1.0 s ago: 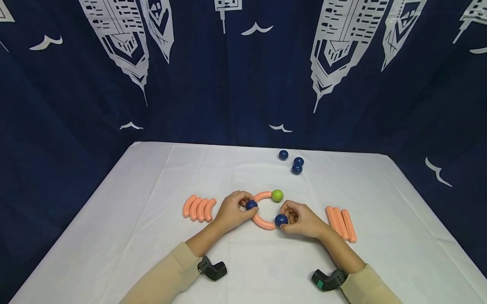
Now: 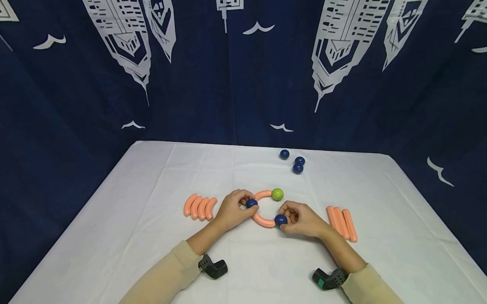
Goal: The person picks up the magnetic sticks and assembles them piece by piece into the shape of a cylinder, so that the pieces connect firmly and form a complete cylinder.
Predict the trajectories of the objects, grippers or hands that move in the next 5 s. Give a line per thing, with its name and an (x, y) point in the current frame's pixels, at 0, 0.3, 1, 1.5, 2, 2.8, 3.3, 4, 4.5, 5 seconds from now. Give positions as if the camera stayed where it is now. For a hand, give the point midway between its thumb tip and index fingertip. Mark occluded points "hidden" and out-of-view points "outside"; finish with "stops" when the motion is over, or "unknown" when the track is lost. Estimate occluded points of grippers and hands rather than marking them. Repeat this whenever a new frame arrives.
blue magnetic ball: (281, 221) (269, 220) (269, 220) (267, 225) (257, 226) (243, 207) (244, 201) (249, 194) (253, 192) (251, 190)
left hand: (262, 203) (255, 196) (281, 220) (282, 226) (272, 226) (257, 207) (257, 201) (262, 193) (266, 192) (264, 190)
right hand: (286, 223) (285, 217) (288, 191) (274, 190) (280, 197) (286, 211) (286, 200) (284, 201) (283, 208) (283, 208)

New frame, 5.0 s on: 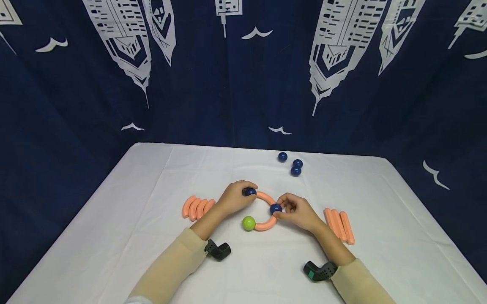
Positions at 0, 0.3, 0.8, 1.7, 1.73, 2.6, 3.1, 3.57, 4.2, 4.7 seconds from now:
curved pink magnetic stick: (208, 207) hidden hidden (211, 208) (212, 208) (226, 206) (238, 203) (238, 202) (240, 205) (241, 207)
left hand: (262, 192) (252, 192) (229, 197) (221, 206) (221, 206) (233, 205) (245, 201) (246, 200) (249, 201) (249, 203)

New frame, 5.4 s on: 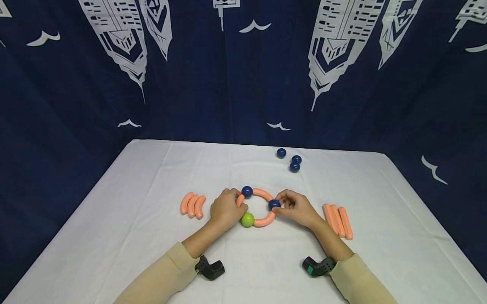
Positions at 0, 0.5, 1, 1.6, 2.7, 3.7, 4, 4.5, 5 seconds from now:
curved pink magnetic stick: (240, 203) (240, 204) (242, 211) (245, 213) stops
straight pink magnetic stick: (345, 223) (345, 223) (345, 223) (345, 223) hidden (348, 223) (351, 223) (353, 223) (355, 212)
left hand: (247, 200) (251, 191) stops
right hand: (279, 205) (279, 205) (281, 202) (283, 197) (315, 202) (349, 211) (349, 212) (351, 212) (360, 200)

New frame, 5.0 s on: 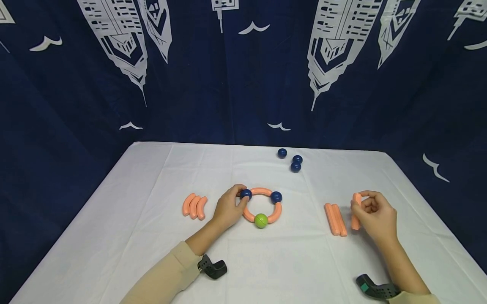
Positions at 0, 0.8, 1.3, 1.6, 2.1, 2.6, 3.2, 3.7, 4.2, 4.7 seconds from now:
blue magnetic ball: (246, 195) (246, 195) (246, 195) (245, 195) (245, 195) (246, 196) (246, 193) (246, 193) (248, 190) (257, 182)
curved pink magnetic stick: (247, 214) (247, 213) (247, 214) (247, 214) (247, 214) (247, 215) (247, 213) (247, 212) (247, 210) (249, 190)
straight pink magnetic stick: (356, 211) (315, 203) (283, 202) (271, 203) (265, 206) (265, 206) (264, 204) (263, 204) (261, 201) (257, 193)
left hand: (253, 193) (253, 193) (252, 193) (252, 192) (252, 192) (253, 193) (271, 209) (268, 215) (266, 213) (263, 201)
right hand: (361, 200) (321, 191) (290, 191) (279, 194) (273, 199) (265, 215) (263, 216) (282, 201) stops

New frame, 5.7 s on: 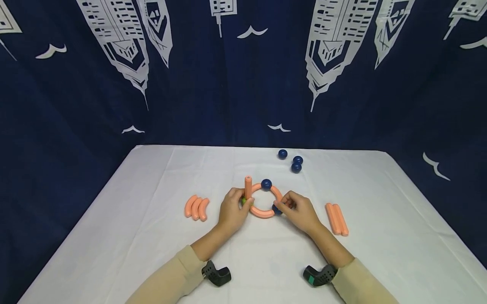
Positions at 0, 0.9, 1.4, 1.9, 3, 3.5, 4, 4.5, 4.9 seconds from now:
straight pink magnetic stick: (341, 220) (341, 219) (341, 219) (341, 220) (333, 202) (311, 194) (299, 193) (285, 191) (281, 192)
right hand: (284, 204) (322, 202) (340, 209) (342, 211) (334, 199) (313, 191) (300, 187) (288, 183) (286, 186)

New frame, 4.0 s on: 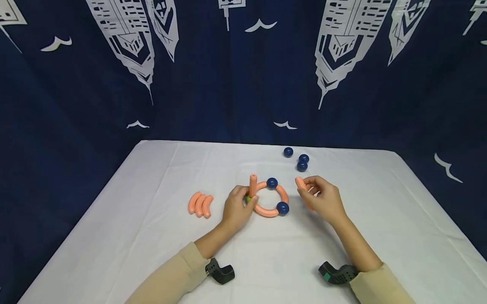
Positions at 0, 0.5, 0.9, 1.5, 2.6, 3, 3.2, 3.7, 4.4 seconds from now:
blue magnetic ball: (272, 183) (271, 183) (272, 183) (271, 183) (278, 186) (281, 190) (282, 191) (285, 195) (285, 195)
curved pink magnetic stick: (260, 186) (260, 187) (260, 186) (260, 186) (265, 185) (266, 185) (267, 184) (274, 185) (274, 185)
straight pink magnetic stick: (253, 186) (253, 186) (253, 185) (253, 186) (253, 178) (254, 176) (255, 174) (260, 171) (260, 171)
straight pink magnetic stick: (305, 193) (292, 190) (287, 191) (286, 193) (277, 197) (273, 197) (270, 197) (266, 195) (265, 195)
left hand: (261, 194) (261, 193) (261, 194) (261, 194) (259, 197) (259, 195) (258, 194) (260, 192) (272, 204)
right hand: (306, 187) (294, 183) (293, 186) (291, 191) (282, 213) (276, 214) (274, 215) (271, 211) (291, 190)

